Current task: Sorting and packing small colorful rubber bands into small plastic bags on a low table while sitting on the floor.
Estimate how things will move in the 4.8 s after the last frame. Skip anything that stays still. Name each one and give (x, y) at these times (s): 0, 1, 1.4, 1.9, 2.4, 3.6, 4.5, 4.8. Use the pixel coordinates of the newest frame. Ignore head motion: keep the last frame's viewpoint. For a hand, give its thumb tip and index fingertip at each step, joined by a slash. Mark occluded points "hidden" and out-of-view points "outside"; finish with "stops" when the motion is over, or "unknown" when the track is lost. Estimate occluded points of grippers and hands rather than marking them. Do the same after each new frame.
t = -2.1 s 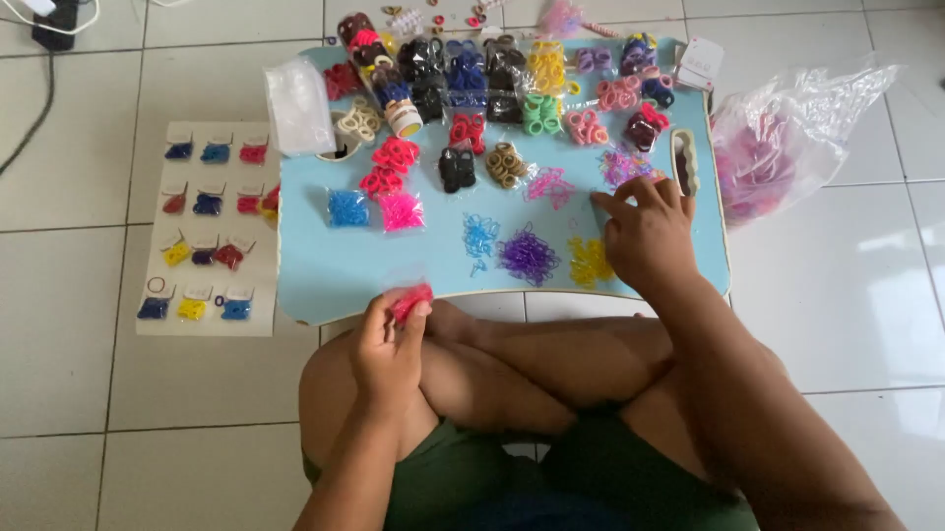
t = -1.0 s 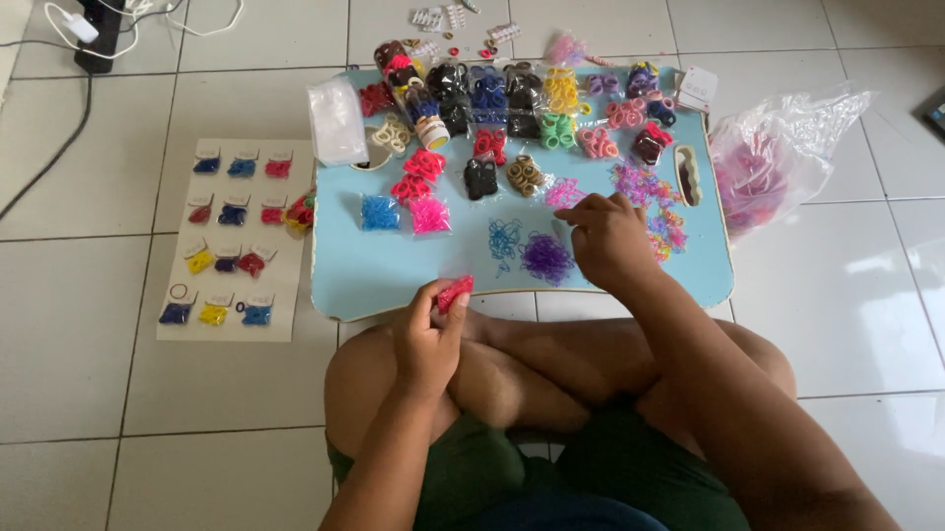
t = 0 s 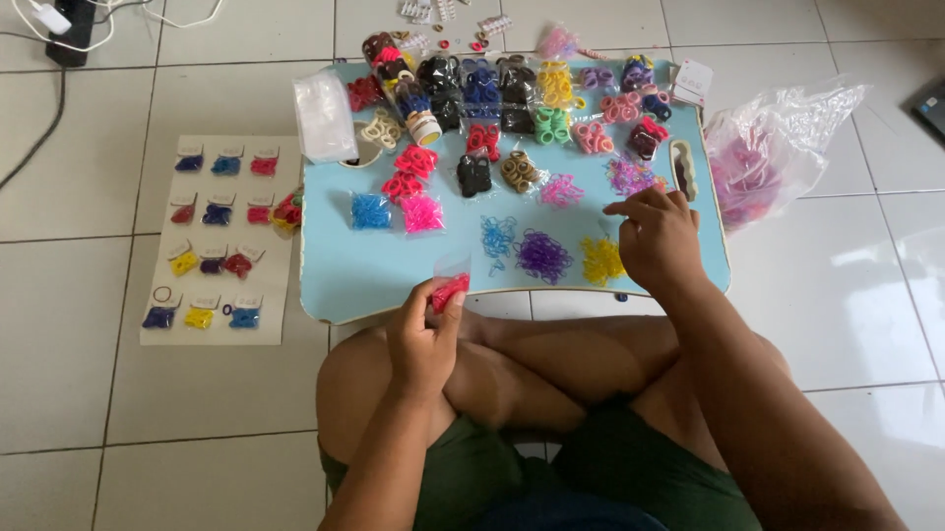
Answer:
small clear bag of red rubber bands: (450, 288) (453, 291) (457, 289) (436, 289) (398, 267) (308, 285) (310, 290) (321, 289)
left hand: (462, 294)/(450, 280) (463, 300)/(452, 284) (463, 295)/(457, 282) (444, 290)/(438, 281) (407, 270)/(394, 263) (314, 287)/(314, 281) (315, 292)/(321, 291) (325, 292)/(323, 284)
right hand: (636, 223)/(608, 216) (652, 240)/(620, 223) (743, 295)/(730, 282) (743, 257)/(755, 247) (746, 238)/(737, 237) (724, 243)/(708, 243) (734, 237)/(721, 240) (701, 208)/(694, 197)

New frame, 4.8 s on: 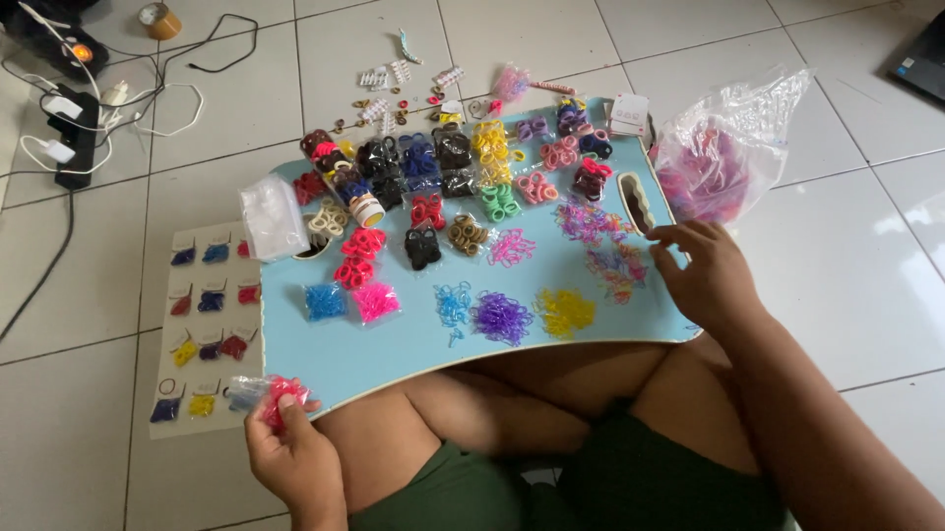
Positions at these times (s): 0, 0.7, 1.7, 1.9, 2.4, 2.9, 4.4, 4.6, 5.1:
small clear bag of red rubber bands: (281, 395) (466, 312) (492, 312) (491, 311) (489, 316) (490, 321) (486, 309) stops
tiny red rubber band: hidden (610, 222) (533, 280) (525, 280) (499, 284) (496, 295) hidden hidden hidden
left hand: (283, 398)/(283, 389) (481, 319)/(478, 306) (504, 321)/(499, 304) (503, 320)/(499, 302) (495, 323)/(504, 309) (496, 328)/(495, 327) (494, 317)/(498, 305) stops
right hand: (654, 248)/(647, 236) (621, 228)/(616, 221) (542, 282)/(540, 273) (534, 282)/(534, 274) (506, 284)/(506, 275) (502, 295)/(499, 289) (625, 244)/(627, 238) (604, 247)/(601, 236) (610, 240)/(605, 234)

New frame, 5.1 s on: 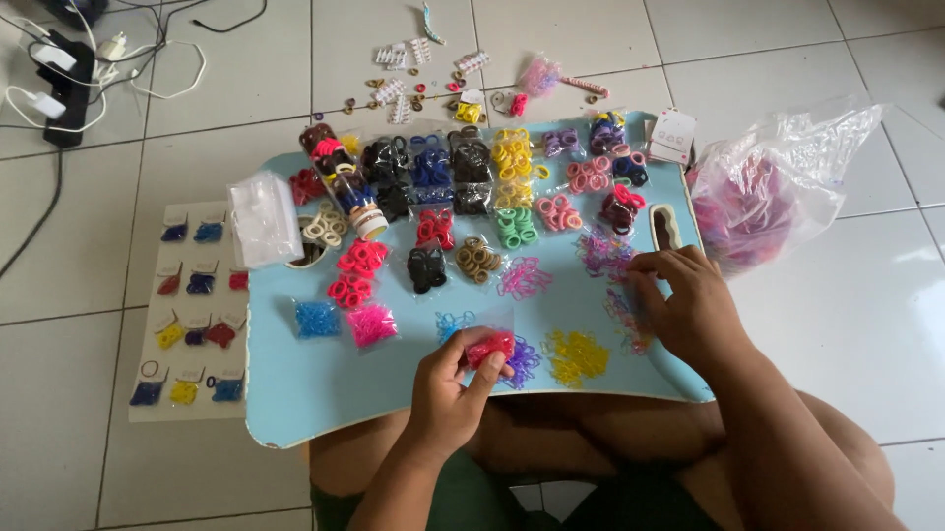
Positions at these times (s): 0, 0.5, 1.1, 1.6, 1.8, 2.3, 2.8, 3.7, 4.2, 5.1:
small clear bag of red rubber bands: (490, 345) (495, 347) (500, 353) (512, 357) (513, 360) (488, 347) (485, 344) stops
left hand: (500, 357)/(503, 341) (504, 359)/(507, 339) (510, 364)/(510, 341) (525, 365)/(515, 340) (525, 367)/(517, 338) (498, 360)/(498, 333) (491, 357)/(493, 329) stops
right hand: (636, 278)/(630, 269) (608, 293)/(601, 285) (615, 277)/(609, 278) (555, 326)/(554, 320) (547, 335)/(546, 331) (677, 304)/(675, 292) (655, 304)/(649, 297) (665, 305)/(653, 296) (646, 331)/(647, 332) (665, 337)/(662, 329)

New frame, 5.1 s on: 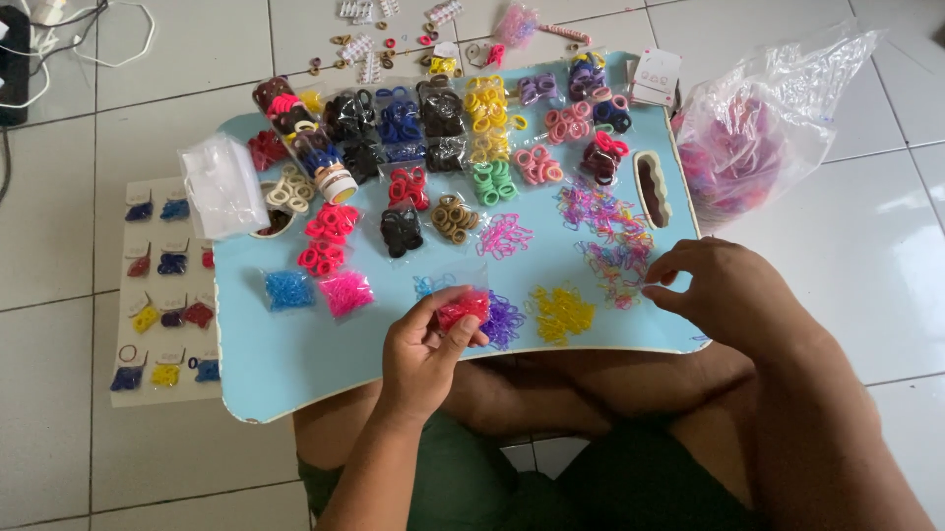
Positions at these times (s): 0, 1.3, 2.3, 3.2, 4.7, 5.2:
right hand: (652, 291)/(649, 283) (660, 285)/(664, 299) (622, 277)/(637, 281) (664, 262)/(659, 266) (633, 279)/(638, 274) (637, 278)/(638, 271)

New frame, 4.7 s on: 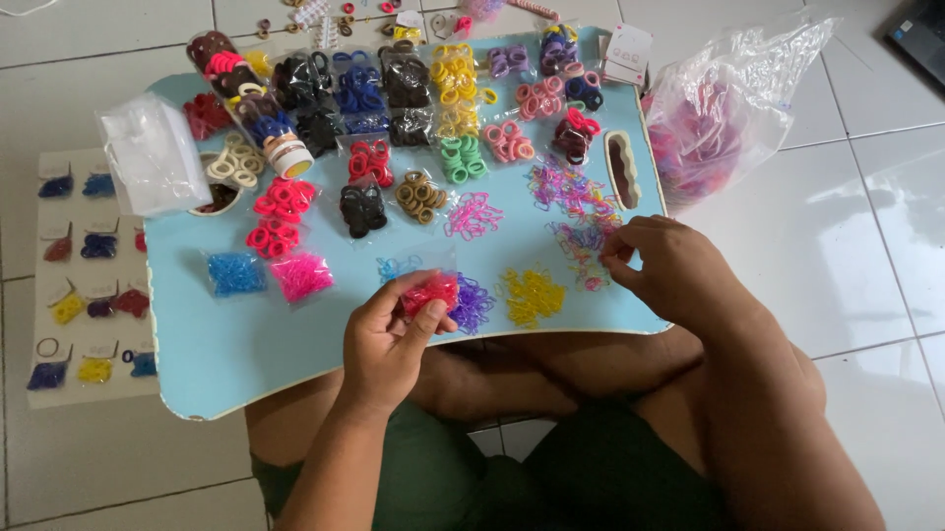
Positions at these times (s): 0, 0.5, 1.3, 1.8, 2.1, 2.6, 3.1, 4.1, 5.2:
small clear bag of red rubber bands: (430, 292) (432, 292) (444, 299) (505, 328) (508, 327) (441, 303) (449, 308) (407, 289) (408, 290)
tiny red rubber band: hidden hidden (587, 271) (545, 311) (543, 313) hidden hidden hidden hidden
left hand: (438, 305)/(436, 272) (439, 305)/(438, 276) (456, 310)/(450, 276) (514, 341)/(512, 309) (519, 341)/(515, 310) (454, 317)/(450, 283) (458, 326)/(457, 296) (414, 302)/(417, 277) (414, 303)/(418, 278)
right hand: (604, 262)/(608, 257) (607, 261)/(608, 255) (590, 267)/(587, 278) (557, 302)/(555, 302) (554, 313)/(552, 307) (588, 298)/(571, 294) (611, 289)/(597, 279) (595, 283)/(589, 276) (609, 279)/(601, 275)

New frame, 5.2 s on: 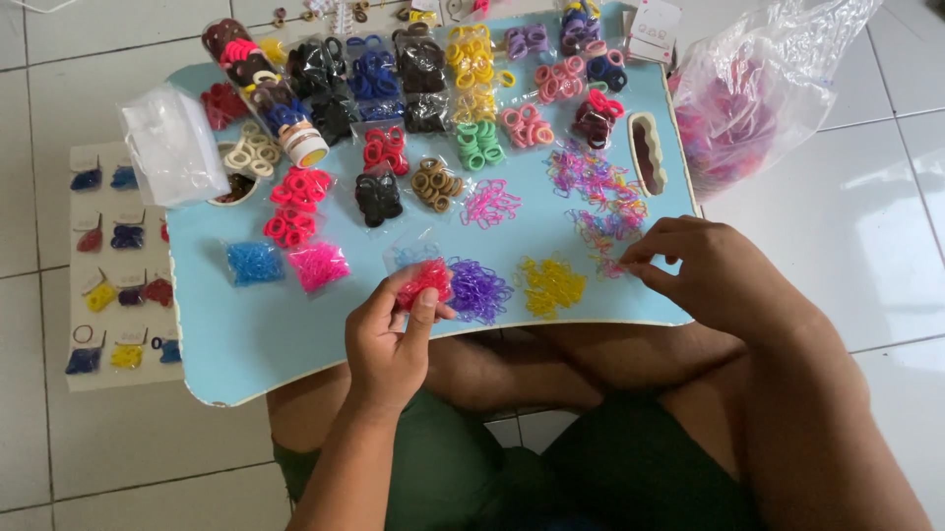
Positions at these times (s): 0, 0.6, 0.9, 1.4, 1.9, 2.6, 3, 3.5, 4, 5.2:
right hand: (631, 269)/(623, 265) (627, 265)/(628, 269) (640, 233)/(634, 224) (621, 268)/(619, 269) (620, 278)/(618, 280) (623, 276)/(621, 278) (627, 269)/(623, 276) (642, 280)/(629, 273) (629, 266)/(622, 258) (632, 281)/(626, 281)

